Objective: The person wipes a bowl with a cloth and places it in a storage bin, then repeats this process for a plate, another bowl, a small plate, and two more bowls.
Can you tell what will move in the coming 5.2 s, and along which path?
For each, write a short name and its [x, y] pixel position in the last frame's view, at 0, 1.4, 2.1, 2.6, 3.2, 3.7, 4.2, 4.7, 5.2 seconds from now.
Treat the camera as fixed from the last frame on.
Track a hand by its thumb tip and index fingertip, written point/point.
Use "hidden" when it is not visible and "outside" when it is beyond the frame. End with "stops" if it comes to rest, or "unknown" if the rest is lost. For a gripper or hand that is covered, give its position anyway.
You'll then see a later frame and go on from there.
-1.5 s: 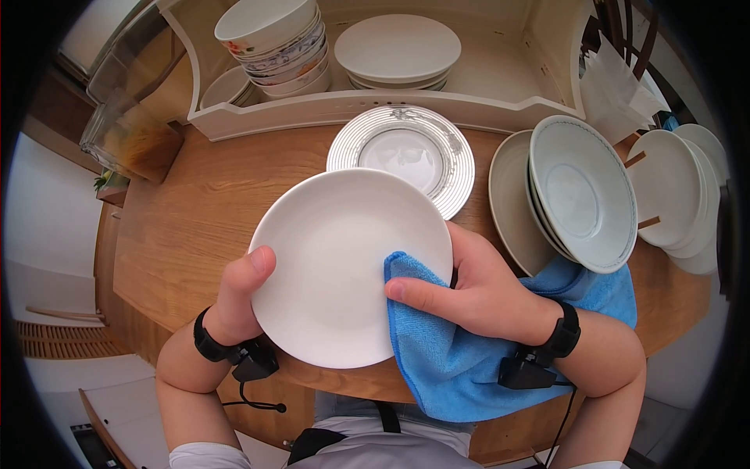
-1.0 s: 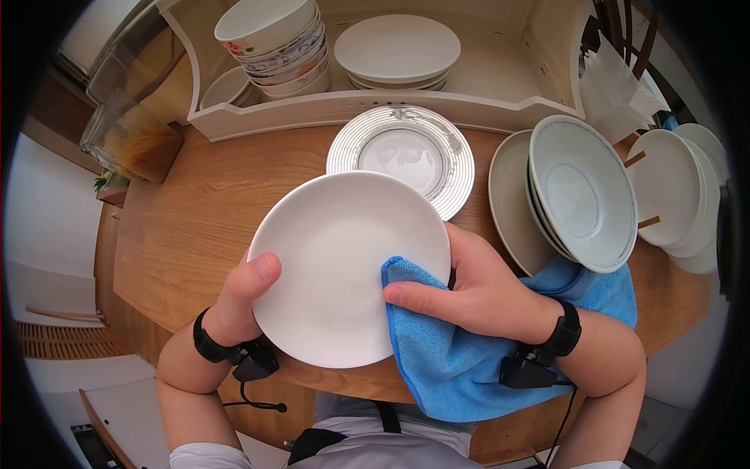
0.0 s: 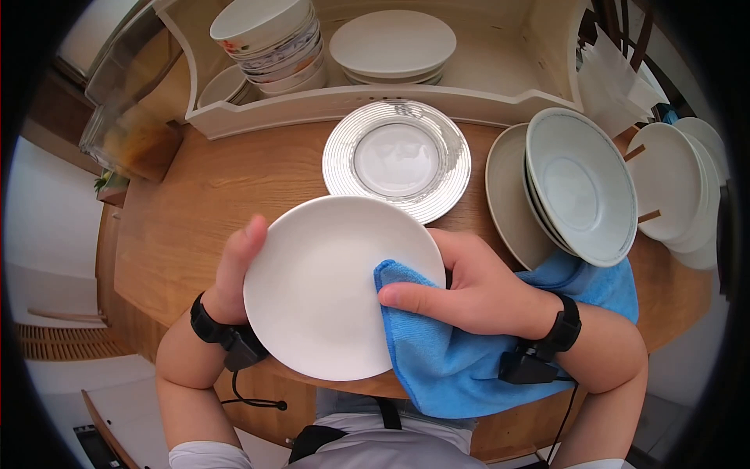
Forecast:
plain white plate: [343, 287] [347, 262] [348, 266] stops
left hand: [230, 210]/[322, 223] [273, 238]/[328, 218] [281, 255]/[325, 216] unknown
right hand: [392, 298]/[373, 254] [393, 280]/[377, 251] [393, 287]/[376, 256] [393, 289]/[374, 260] unknown

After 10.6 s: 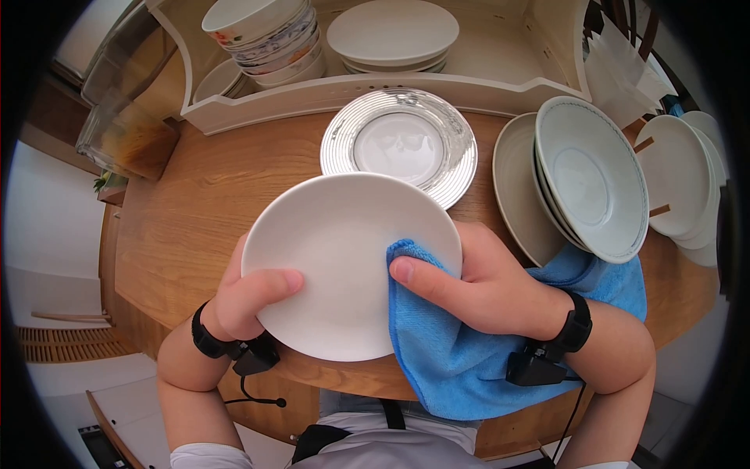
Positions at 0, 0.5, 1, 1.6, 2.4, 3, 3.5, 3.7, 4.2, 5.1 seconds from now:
plain white plate: [352, 266] [339, 233] [352, 254] [349, 253] [351, 255] stops
left hand: [295, 281]/[322, 221] [269, 253]/[309, 215] [284, 242]/[319, 202] [283, 257]/[309, 213] [278, 252]/[311, 208] [288, 263]/[311, 209] [303, 279]/[318, 214] [305, 280]/[318, 214] [305, 281]/[320, 214] [311, 287]/[321, 217]
right hand: [399, 275]/[378, 245] [402, 274]/[383, 249] [408, 267]/[391, 253] [407, 266]/[383, 246] [405, 270]/[384, 255] stops

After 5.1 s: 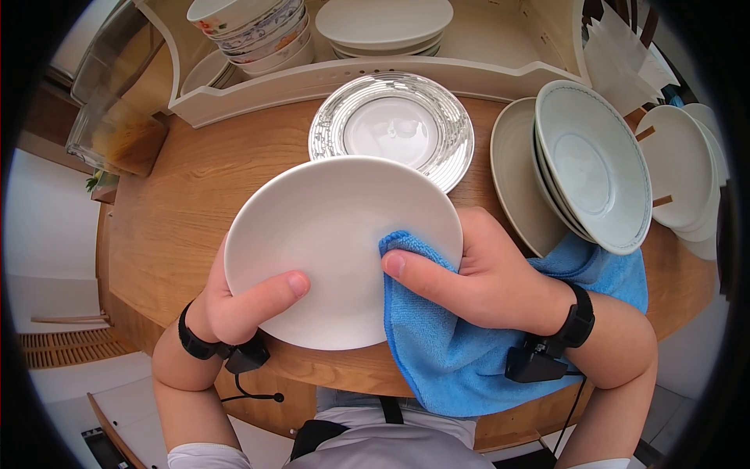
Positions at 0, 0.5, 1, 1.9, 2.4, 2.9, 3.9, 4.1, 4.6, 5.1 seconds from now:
plain white plate: [343, 252] [343, 252] [344, 252] [343, 251] [343, 252] [344, 251] [349, 272] [335, 244] [349, 277] [337, 250]

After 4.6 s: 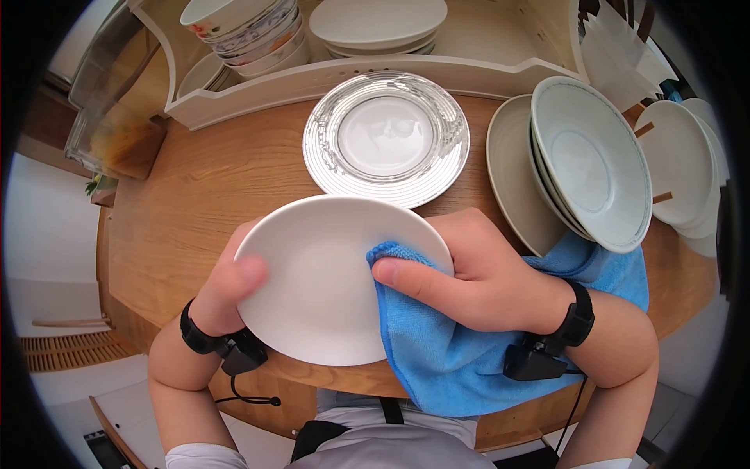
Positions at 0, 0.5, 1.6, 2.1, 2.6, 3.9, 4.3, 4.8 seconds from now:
plain white plate: [342, 279] [330, 252] [333, 258] [335, 257] [335, 258] [335, 262] stops
left hand: [231, 251]/[303, 212] [252, 260]/[291, 210] [250, 260]/[288, 210] [263, 270]/[291, 209] [270, 277]/[292, 211] [284, 288]/[303, 221] stops

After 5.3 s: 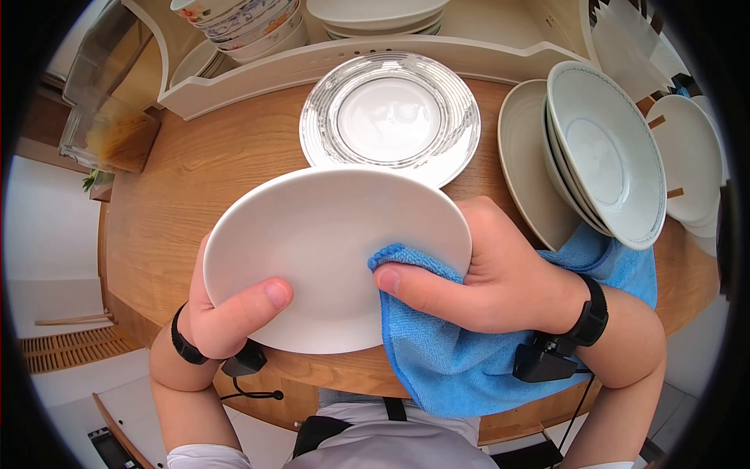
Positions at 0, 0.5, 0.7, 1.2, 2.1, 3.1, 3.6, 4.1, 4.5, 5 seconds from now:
plain white plate: [337, 259] [338, 257] [338, 257] [339, 257] [342, 256] [342, 256] [341, 256] [342, 257] [343, 257] [317, 207]

